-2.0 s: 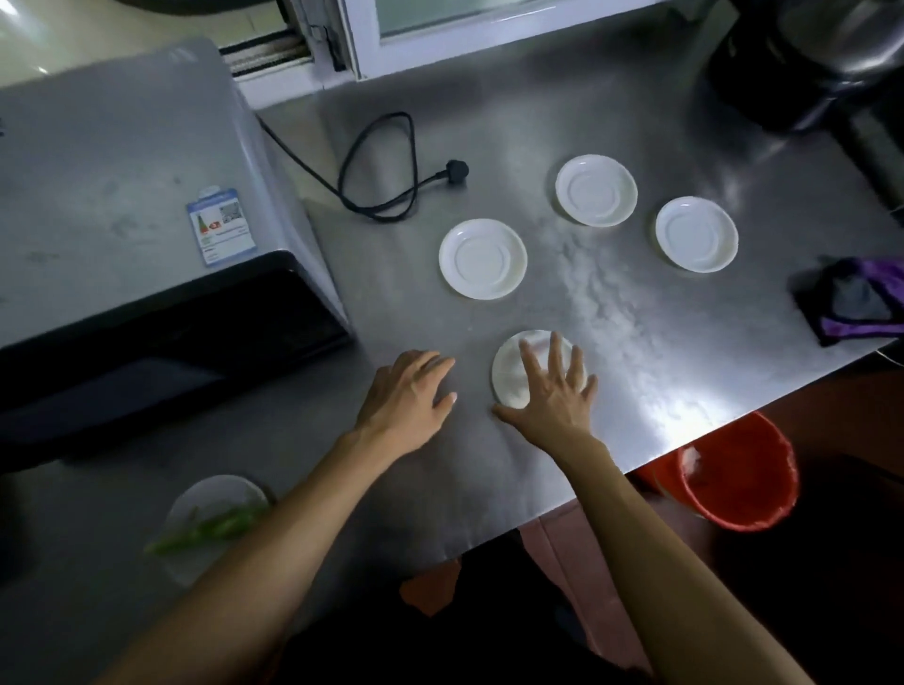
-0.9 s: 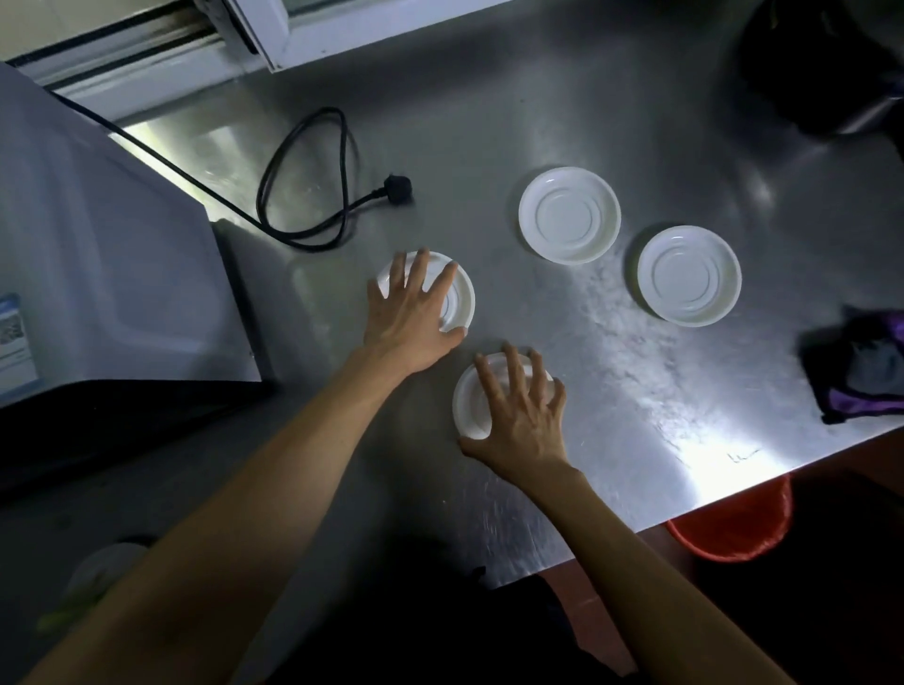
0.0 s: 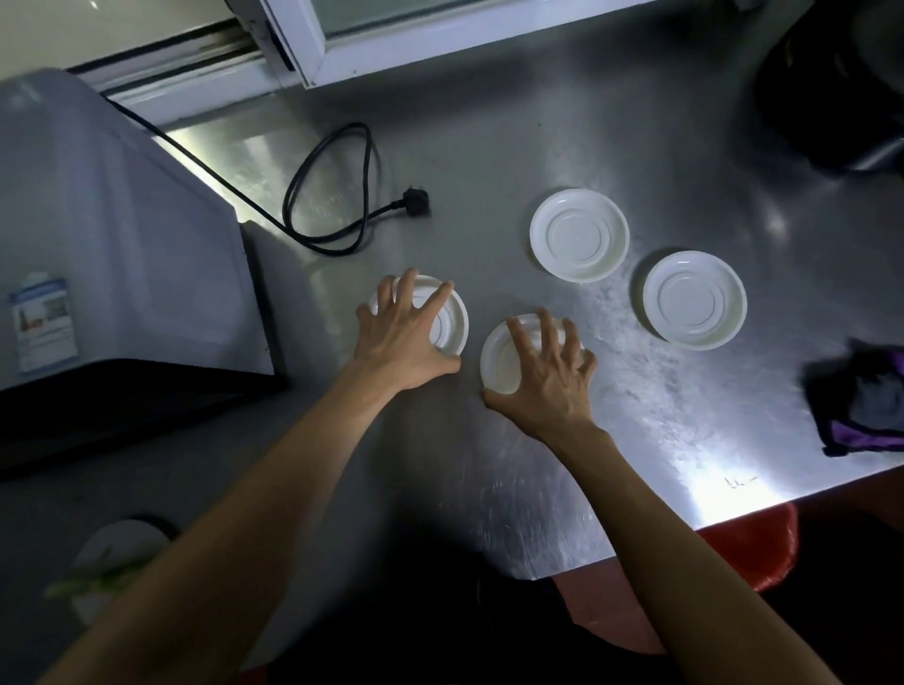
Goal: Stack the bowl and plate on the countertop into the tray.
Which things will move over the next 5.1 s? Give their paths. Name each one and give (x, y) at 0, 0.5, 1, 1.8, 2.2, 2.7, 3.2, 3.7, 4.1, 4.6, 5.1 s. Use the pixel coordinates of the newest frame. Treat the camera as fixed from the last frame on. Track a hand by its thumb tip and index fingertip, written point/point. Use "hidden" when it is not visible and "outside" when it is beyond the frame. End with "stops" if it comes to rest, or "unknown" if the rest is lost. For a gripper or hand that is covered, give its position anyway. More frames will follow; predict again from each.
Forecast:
small white plate: (533, 363) (474, 393) (348, 532) outside outside outside outside outside outside outside hidden
small white plate: (420, 321) (360, 388) (225, 543) outside outside outside outside outside outside outside outside
left hand: (456, 364)/(447, 283) (402, 433)/(380, 345) (278, 588)/(229, 500) outside outside outside outside outside outside outside outside
right hand: (480, 392)/(515, 315) (429, 434)/(449, 351) (315, 579)/(316, 481) outside outside outside outside outside outside outside outside

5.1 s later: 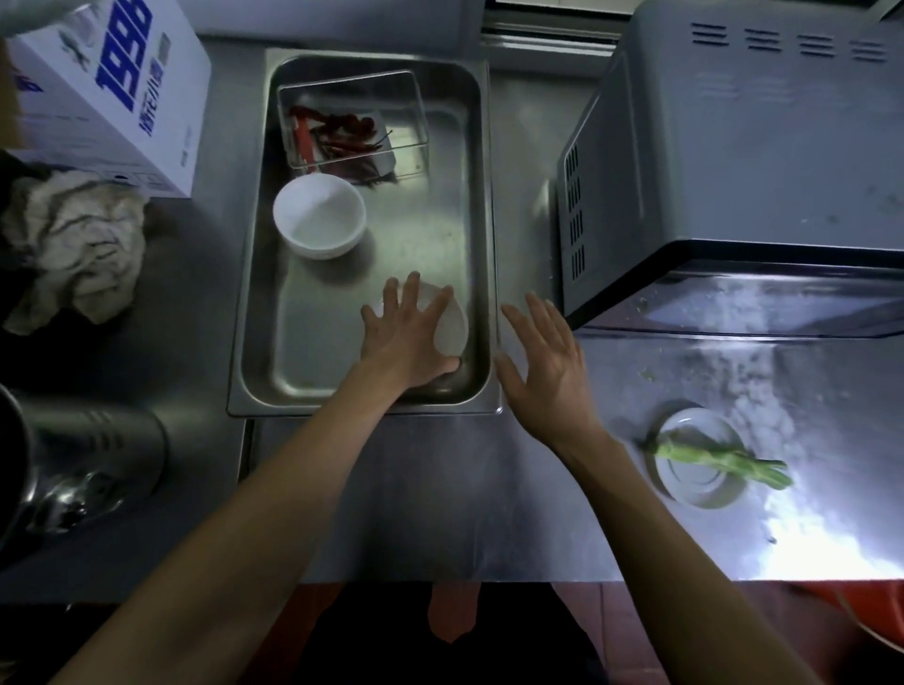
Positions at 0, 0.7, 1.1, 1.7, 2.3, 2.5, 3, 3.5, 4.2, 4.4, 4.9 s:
left hand: (459, 361)/(448, 285) (458, 351)/(433, 300) (521, 414)/(492, 352) (661, 502)/(659, 429) outside outside outside outside outside outside outside
right hand: (501, 354)/(510, 305) (534, 380)/(541, 319) (579, 407)/(581, 343) (729, 545)/(752, 486) outside outside outside outside outside outside outside

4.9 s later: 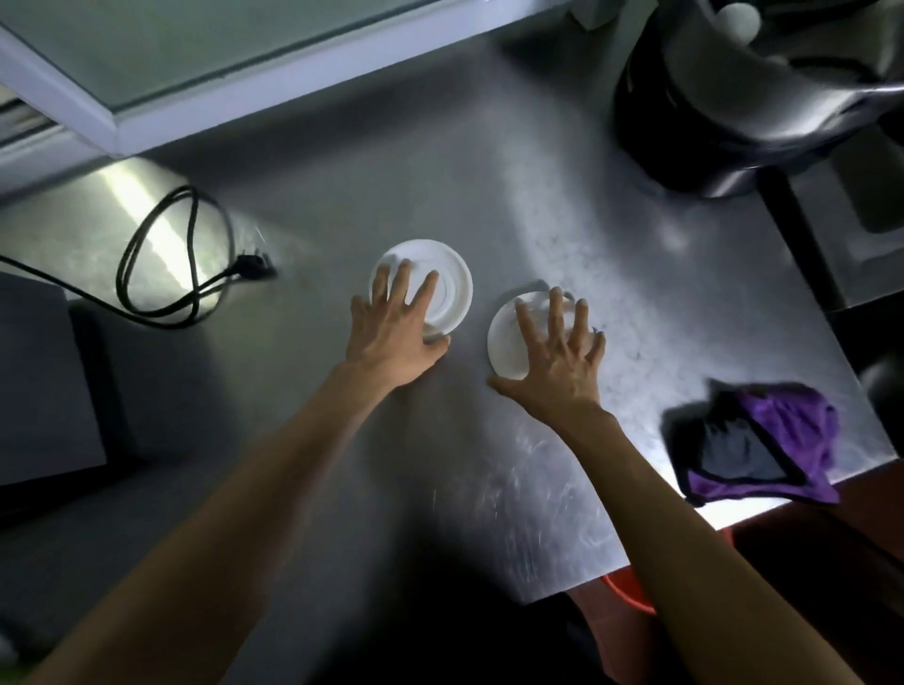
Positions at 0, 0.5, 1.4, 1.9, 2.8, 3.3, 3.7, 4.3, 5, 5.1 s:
small white plate: (421, 288) (426, 283) (327, 388) (166, 637) outside outside outside outside outside outside
small white plate: (538, 340) (531, 318) (442, 359) (256, 550) outside outside outside outside outside outside
left hand: (443, 341)/(427, 277) (461, 330)/(443, 243) (386, 420)/(342, 339) (230, 641)/(152, 584) outside outside outside outside outside outside
right hand: (487, 382)/(528, 301) (480, 351)/(516, 274) (403, 415)/(410, 321) (248, 625)/(209, 527) outside outside outside outside outside outside

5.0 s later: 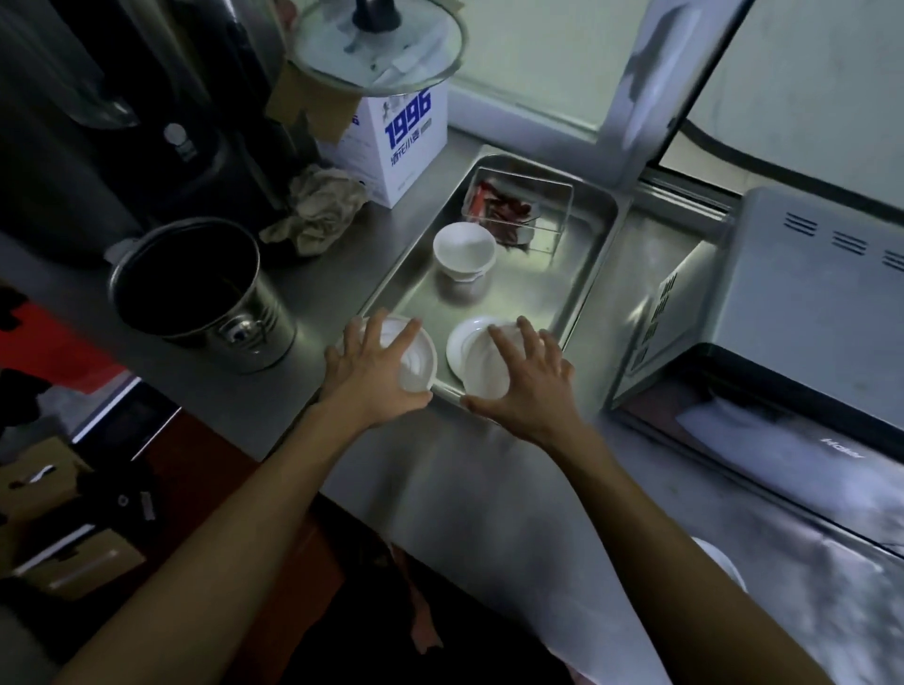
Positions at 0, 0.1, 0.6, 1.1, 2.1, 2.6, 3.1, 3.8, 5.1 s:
small white plate: (391, 357) (393, 347) (403, 314) (409, 310) (491, 350) stops
small white plate: (510, 367) (507, 356) (485, 345) (485, 347) hidden hidden hidden hidden hidden
small white plate: (718, 565) (718, 565) (718, 565) (718, 565) (718, 565) (718, 565) (718, 565) (718, 565) (703, 606)
green vegetable stalk: (716, 608) (716, 608) (716, 608) (716, 608) (716, 608) (716, 608) (716, 608) (716, 608) (776, 624)
left hand: (432, 396)/(414, 317) (432, 385)/(415, 307) (430, 349)/(429, 280) (435, 346)/(437, 280) (505, 389)/(524, 331) (509, 379)/(523, 336) (537, 403)/(556, 364) (668, 670)/(688, 619) (710, 626)/(729, 548)
right hand: (465, 399)/(497, 325) (461, 387)/(494, 316) (449, 370)/(479, 313) (445, 367)/(477, 315) (545, 395)/(570, 365) (535, 397)/(561, 369) (560, 445)/(596, 423) outside (779, 646)/(784, 634)

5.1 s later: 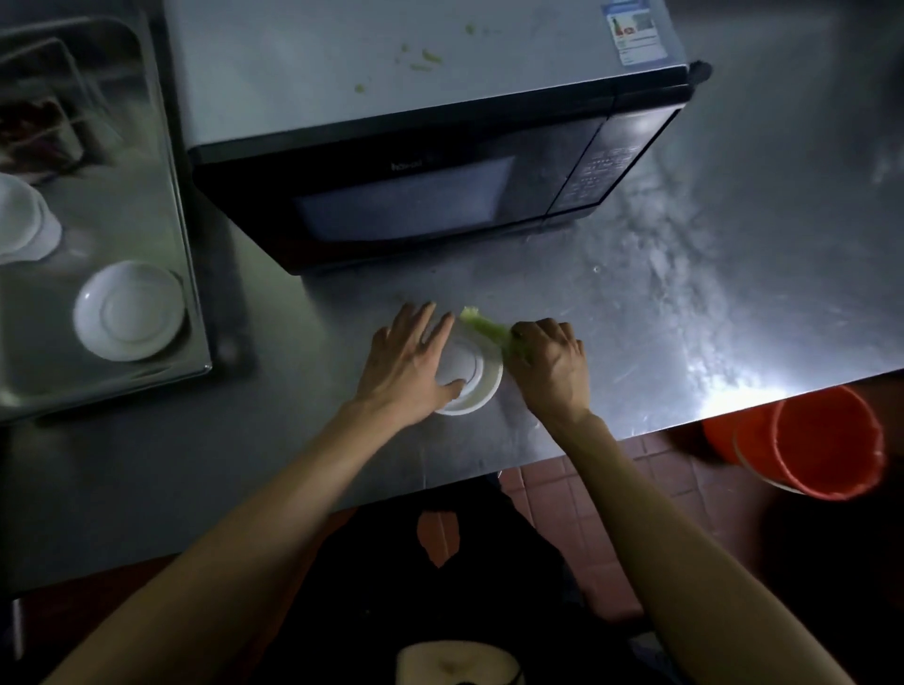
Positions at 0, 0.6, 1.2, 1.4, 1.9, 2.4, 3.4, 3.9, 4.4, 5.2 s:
small white plate: (458, 370) (456, 364) (416, 373) (368, 390) (174, 441) (67, 383) (151, 310) (140, 310) stops
green vegetable stalk: (506, 339) (541, 339) (507, 336) (455, 335) (263, 361) (168, 337) (180, 284) (141, 278) (119, 287) (133, 302)
left hand: (460, 383)/(444, 312) (492, 407)/(481, 325) (465, 415)/(432, 334) (423, 422)/(377, 343) (224, 470)/(152, 387) (111, 411)/(37, 322) (180, 331)/(134, 260) (153, 325)/(107, 270) (73, 339)/(37, 292) (66, 342)/(41, 290)
right hand: (518, 352)/(519, 339) (548, 353)/(550, 334) (522, 349)/(516, 330) (473, 350)/(468, 337) (269, 384)/(270, 362) (163, 360)/(168, 342) (162, 297)/(169, 281) (120, 292)/(127, 275) (85, 299)/(109, 286) (95, 310)/(110, 289)

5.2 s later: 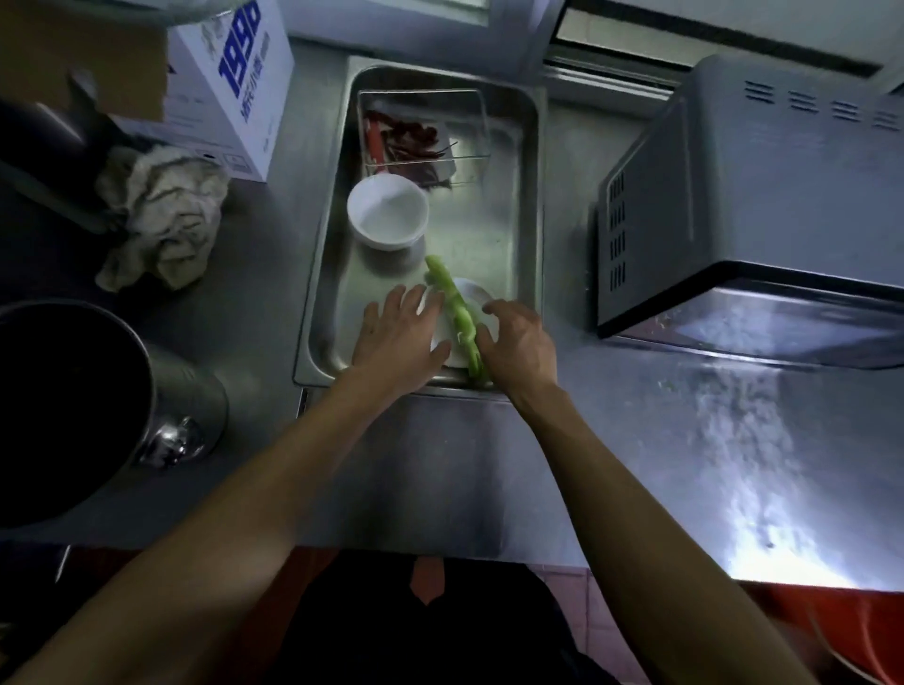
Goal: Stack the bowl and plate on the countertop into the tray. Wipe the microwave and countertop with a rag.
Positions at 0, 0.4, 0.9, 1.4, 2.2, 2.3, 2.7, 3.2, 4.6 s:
left hand: (446, 343)/(436, 292) (518, 382)/(511, 333) (733, 512)/(741, 452) outside outside outside outside outside outside
right hand: (481, 325)/(487, 309) (570, 394)/(576, 368) (781, 537)/(784, 507) outside outside outside outside outside outside

